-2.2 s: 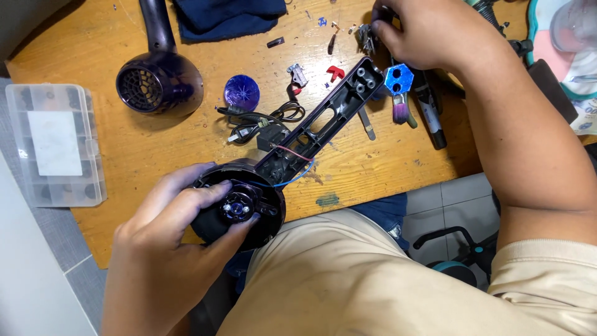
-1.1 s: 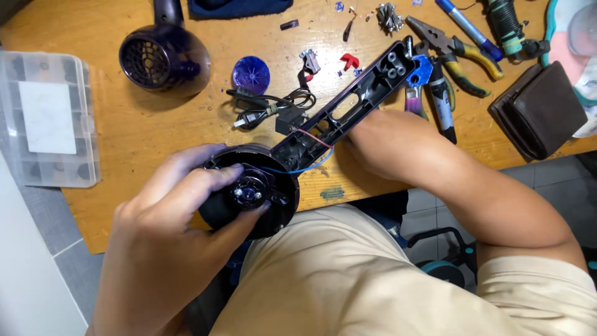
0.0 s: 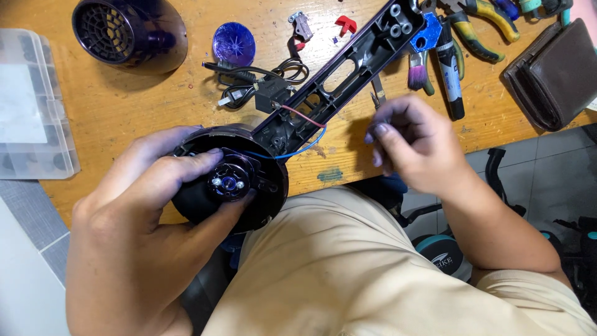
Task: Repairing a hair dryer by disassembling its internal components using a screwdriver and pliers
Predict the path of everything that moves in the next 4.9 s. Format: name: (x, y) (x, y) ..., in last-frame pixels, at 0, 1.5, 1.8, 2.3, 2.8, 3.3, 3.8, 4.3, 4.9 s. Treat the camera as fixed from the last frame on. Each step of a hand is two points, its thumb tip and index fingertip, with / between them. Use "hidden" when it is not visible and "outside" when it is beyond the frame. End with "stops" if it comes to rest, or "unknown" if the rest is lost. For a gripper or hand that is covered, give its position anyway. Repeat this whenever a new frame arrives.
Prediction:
black hair dryer housing with motor and open handle: (264, 149) (264, 149) (264, 147) (264, 148) (267, 147) (247, 143) (249, 140) (242, 145) (236, 136)
slim gray precision screwdriver: hidden (383, 156) (393, 157) (357, 147) (375, 222) (272, 237) (268, 232) (291, 215) (300, 192)
left hand: (236, 193)/(219, 157) (239, 192)/(218, 158) (238, 194)/(217, 158) (243, 201)/(222, 168) (249, 202)/(226, 160) (232, 203)/(221, 165) (222, 202)/(218, 156) (243, 200)/(236, 161) (236, 187)/(229, 167)
right hand: (378, 128)/(377, 122) (358, 140)/(355, 128) (363, 143)/(360, 131) (351, 111)/(334, 102) (353, 206)/(348, 193) (249, 249)/(247, 234) (242, 240)/(243, 226) (259, 224)/(254, 201) (247, 187)/(254, 192)

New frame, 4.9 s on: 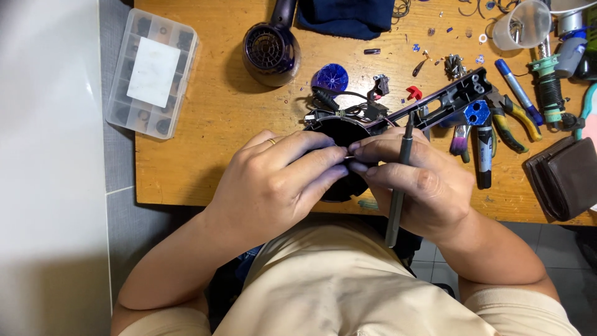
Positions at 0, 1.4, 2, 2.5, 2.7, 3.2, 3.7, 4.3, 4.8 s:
black hair dryer housing with motor and open handle: (356, 133) (362, 137) (363, 137) (364, 136) (364, 137) (361, 140) (357, 142) (362, 145) (359, 150)
slim gray precision screwdriver: (401, 179) (437, 181) (438, 175) (440, 179) (440, 182) (440, 181) (381, 190) (386, 188) (384, 193)
small silver screw: (349, 158) (346, 163) (349, 165) (350, 165) (351, 167) (374, 107) (357, 114) (367, 112) (366, 119)
left hand: (341, 170)/(341, 154) (336, 164)/(337, 156) (338, 166)/(341, 159) (339, 167)/(346, 156) (337, 166)/(345, 158) (339, 173)/(321, 119) (340, 172)/(326, 136) (338, 199)/(296, 151) (338, 194)/(334, 176)
right hand: (355, 169)/(369, 171) (405, 181)/(402, 169) (409, 180)/(401, 163) (415, 182)/(406, 167) (413, 184)/(402, 169) (421, 188)/(414, 177) (351, 196)/(359, 184) (356, 193)/(369, 187) (352, 202)/(366, 192)

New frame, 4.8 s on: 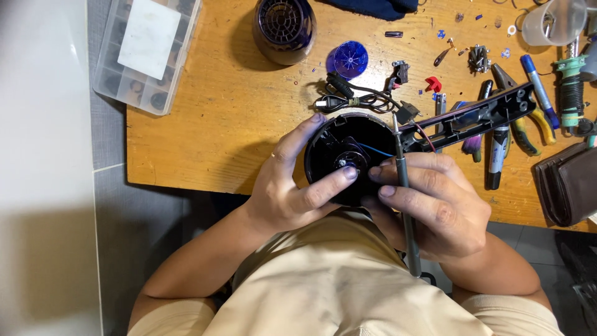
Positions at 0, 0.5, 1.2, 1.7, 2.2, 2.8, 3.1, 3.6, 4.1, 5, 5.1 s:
black hair dryer housing with motor and open handle: (381, 146) (370, 138) (371, 137) (380, 137) (384, 137) (388, 145) (380, 142) (378, 148) (381, 144) (343, 145) (341, 146)
slim gray precision screwdriver: (406, 196) (393, 187) (388, 184) (478, 192) (480, 182) (415, 186) (407, 182) (404, 186) (401, 182) (555, 85) (540, 75)
small silver screw: (394, 112) (372, 93) (381, 90) hidden hidden hidden hidden hidden hidden hidden hidden
left hand: (350, 190)/(350, 172) (347, 191)/(351, 167) (344, 188)/(346, 168) (351, 190)/(347, 167) (349, 185)/(345, 168) (355, 179)/(360, 177) (348, 185)/(353, 179) (350, 191)/(325, 121) (357, 209)/(342, 187) (344, 181)/(325, 176) (339, 176)/(338, 175)
right hand: (369, 202)/(386, 193) (358, 190)/(366, 167) (362, 181)/(367, 165) (408, 183)/(390, 150) (434, 179)/(438, 172) (379, 202)/(379, 186) (380, 193)/(375, 178) (383, 194)/(374, 177) (379, 191)/(373, 172) (537, 66)/(547, 53) (527, 61)/(536, 46)

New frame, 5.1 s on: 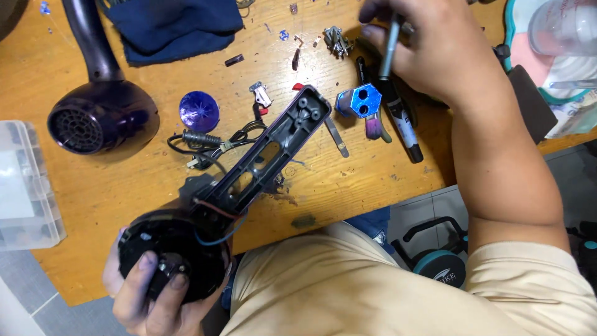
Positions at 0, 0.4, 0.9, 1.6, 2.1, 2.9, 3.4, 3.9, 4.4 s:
black hair dryer housing with motor and open handle: (205, 219) (200, 221) (210, 218) (194, 214) (186, 220) stops
slim gray precision screwdriver: (392, 42) (351, 41) (355, 49) (371, 42) (437, 100) (284, 300) outside outside outside
small silver screw: hidden hidden hidden (344, 39) (385, 70) (229, 334) outside outside hidden
left hand: (226, 243)/(188, 272) (217, 266)/(176, 275) (233, 260)/(200, 271) (221, 270)/(195, 253) (221, 266)/(192, 257) outside outside (195, 335)/outside outside
right hand: (372, 32)/(370, 15) (335, 59)/(349, 27) (362, 40)/(349, 33) (361, 33)/(363, 31) (397, 66)/(441, 68) outside/(284, 324) outside outside/(297, 334) outside/(281, 305)

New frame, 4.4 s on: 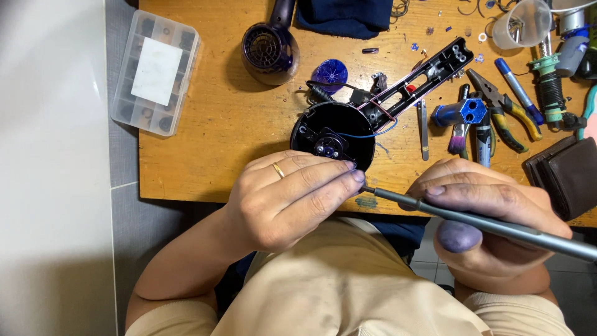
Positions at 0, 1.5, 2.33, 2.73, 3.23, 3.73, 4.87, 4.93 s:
slim gray precision screwdriver: (480, 222) (470, 195) outside (553, 109) (565, 125) (473, 241) (441, 234) (438, 233)
small silver screw: hidden hidden hidden hidden hidden (367, 227) (348, 226) (346, 226)
left hand: (345, 193)/(358, 178) (352, 173)/(348, 166) (382, 286)/(396, 274) (377, 213)/(382, 214) (374, 239)/(384, 233) (370, 235)/(368, 217) (340, 234)/(341, 223) (336, 234)/(340, 223)
right hand: (447, 231)/(435, 190) (492, 207)/(477, 178) outside (556, 111)/(546, 92) (592, 142)/(572, 125) (527, 267)/(482, 240) (447, 241)/(461, 226) (454, 244)/(453, 228)

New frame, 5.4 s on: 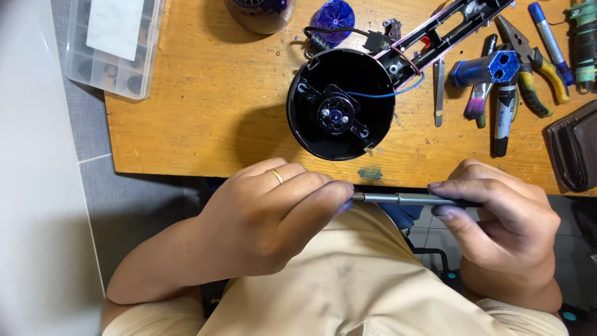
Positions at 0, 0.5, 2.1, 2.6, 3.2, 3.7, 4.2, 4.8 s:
slim gray precision screwdriver: (438, 200) (439, 196) hidden hidden (482, 136) (430, 154) (421, 156) (423, 155)
small silver screw: (355, 195) (356, 191) (388, 155) (392, 153) hidden hidden hidden (391, 144)
left hand: (328, 204)/(338, 196) (336, 202)/(344, 189) (391, 159)/(395, 152) (398, 156)/(401, 152) (381, 149)/(386, 143) (386, 140)/(389, 137) (392, 143)/(394, 139) (387, 149)/(394, 139)
right hand: (436, 207)/(436, 187) (450, 201)/(452, 184) unknown

